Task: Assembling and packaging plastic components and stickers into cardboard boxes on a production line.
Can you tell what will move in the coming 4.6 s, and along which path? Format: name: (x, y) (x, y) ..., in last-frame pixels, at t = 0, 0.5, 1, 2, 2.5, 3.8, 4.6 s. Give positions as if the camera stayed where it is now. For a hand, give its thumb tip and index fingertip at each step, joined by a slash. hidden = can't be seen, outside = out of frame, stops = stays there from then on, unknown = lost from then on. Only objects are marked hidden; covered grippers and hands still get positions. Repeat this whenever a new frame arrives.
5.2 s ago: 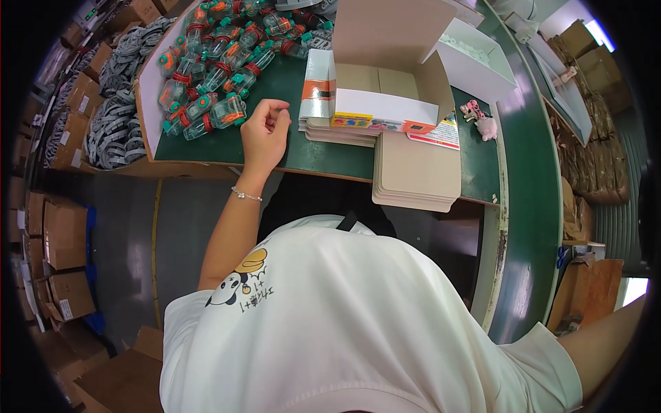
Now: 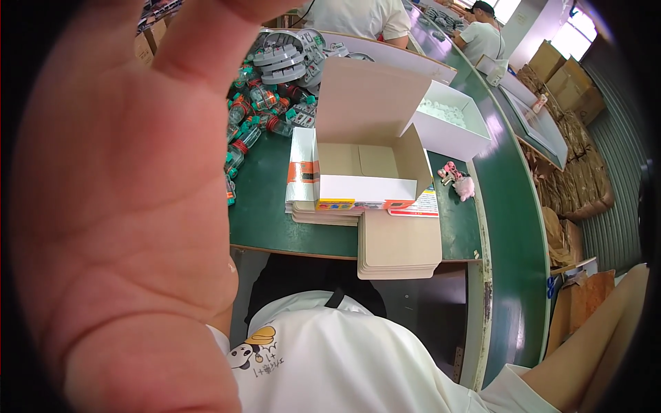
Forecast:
gray round plastic base: hidden hidden hidden (276, 52) (276, 46) (354, 155) (343, 161)
small white plastic cap: hidden hidden hidden hidden hidden (361, 166) (345, 160)
clear bottle with teal and orange ends: hidden hidden hidden hidden hidden (229, 125) (205, 150)

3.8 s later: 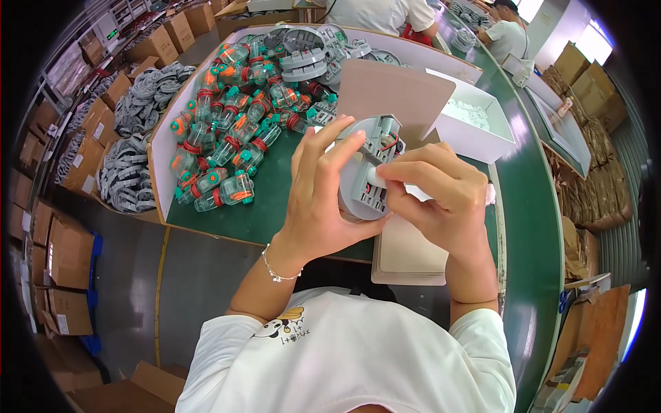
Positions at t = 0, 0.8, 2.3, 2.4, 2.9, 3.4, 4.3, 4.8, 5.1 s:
printed cardboard box: (403, 145) (403, 145) (431, 171) (480, 185) (546, 266) (537, 348) stops
gray round plastic base: (367, 170) (335, 169) (439, 167) (475, 175) (537, 279) stops
small white plastic cap: (376, 177) (364, 162) (401, 155) hidden hidden hidden hidden hidden hidden
clear bottle with teal and orange ends: (243, 131) (223, 149) (458, 181) (493, 193) (538, 301) stops
printed cardboard box: hidden hidden (370, 175) (370, 175) (387, 179) (378, 180) (397, 178) (396, 190) (382, 188)
left hand: (386, 207)/(361, 131) (226, 160)/(219, 141) (341, 185)/(327, 164) (328, 180)/(310, 160) (326, 190)/(306, 162) (324, 183)/(310, 150) (331, 188)/(296, 131) (338, 194)/(356, 153) (345, 196)/(353, 156)
right hand: (398, 184)/(391, 174) (361, 198)/(366, 135) (465, 201)/(460, 213) (500, 223)/(491, 234) (537, 292)/(535, 303) (415, 177)/(417, 165) (468, 218)/(477, 188) (432, 209)/(457, 163) (428, 210)/(429, 163)

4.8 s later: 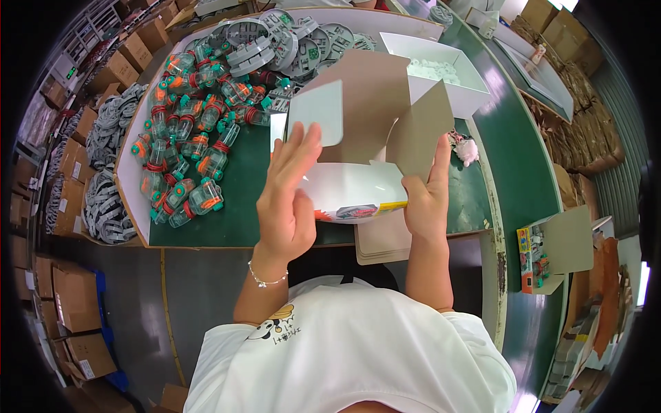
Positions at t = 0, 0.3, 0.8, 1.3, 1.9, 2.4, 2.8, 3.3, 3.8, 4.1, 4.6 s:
printed cardboard box: (362, 165) (348, 165) (346, 164) (346, 168) (342, 143) (359, 150) (355, 154) stops
left hand: (299, 181)/(305, 135) (309, 182)/(309, 138) (302, 169)/(299, 105) (314, 199)/(316, 141) (332, 226)/(276, 100) (339, 211)/(282, 148) (332, 202)/(322, 198) (331, 200)/(319, 188) (256, 70)/(229, 55) (270, 71)/(238, 63) (271, 70)/(231, 64)
right hand: (408, 178)/(428, 124) (404, 180)/(395, 129) (388, 154)/(382, 121) (356, 152)/(371, 142) (470, 135)/(467, 118) (351, 186)/(357, 154) (343, 203)/(352, 196) (342, 201)/(349, 194) (392, 107)/(397, 93) (417, 52)/(423, 49) (411, 92)/(412, 84)

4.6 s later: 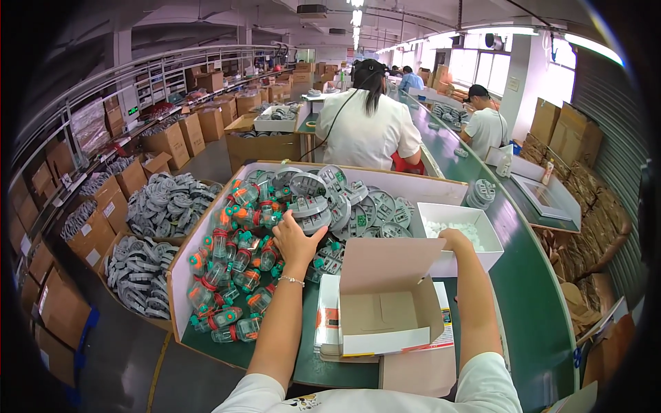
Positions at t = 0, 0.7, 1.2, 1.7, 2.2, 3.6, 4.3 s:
gray round plastic base: (309, 206) (314, 205) (318, 211) (321, 225) (382, 336) (362, 318) (524, 384)
small white plastic cap: hidden hidden hidden (446, 210) (383, 300) (363, 307) (366, 309)
clear bottle with teal and orange ends: hidden hidden hidden hidden (282, 287) (271, 256) (419, 319)
left hand: (324, 227)/(290, 210) (331, 230)/(295, 210) (333, 231)/(300, 210) (333, 235)/(290, 180) (378, 327)/(379, 267) (272, 261)/(278, 249) (415, 334)/(415, 322)
right hand: (437, 251)/(438, 242) (436, 245)/(436, 241) (447, 214)/(451, 210) (447, 216)/(451, 202) (394, 308)/(397, 290) (347, 327)/(369, 287) (436, 325)/(428, 313)

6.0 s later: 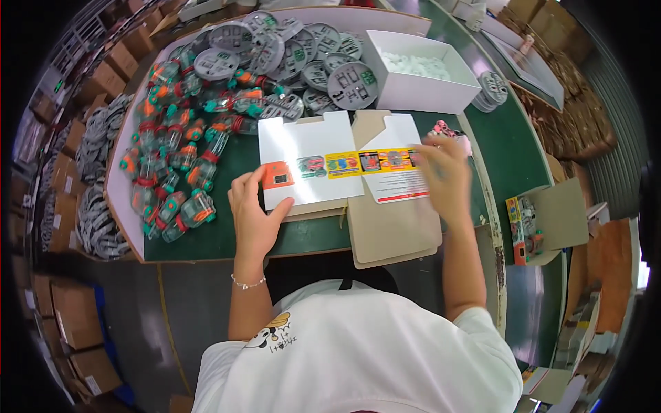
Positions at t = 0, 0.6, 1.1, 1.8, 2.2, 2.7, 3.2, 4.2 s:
printed cardboard box: (346, 163) (312, 176) (328, 131) (354, 160) (341, 168) (343, 170) (342, 160) (355, 144)
left hand: (289, 201)/(258, 168) (267, 193)/(236, 141) (279, 174)/(216, 118) (324, 199)/(326, 153) (306, 206)/(298, 148) (303, 199)/(304, 138) (322, 213)/(320, 130) (331, 197)/(323, 180)
right hand: (434, 162)/(436, 150) (341, 141)/(349, 139) (417, 172)/(435, 156) (403, 175)/(418, 115) (390, 170)/(381, 124) (375, 167)/(379, 136) (363, 143)/(375, 127) (346, 194)/(353, 186)

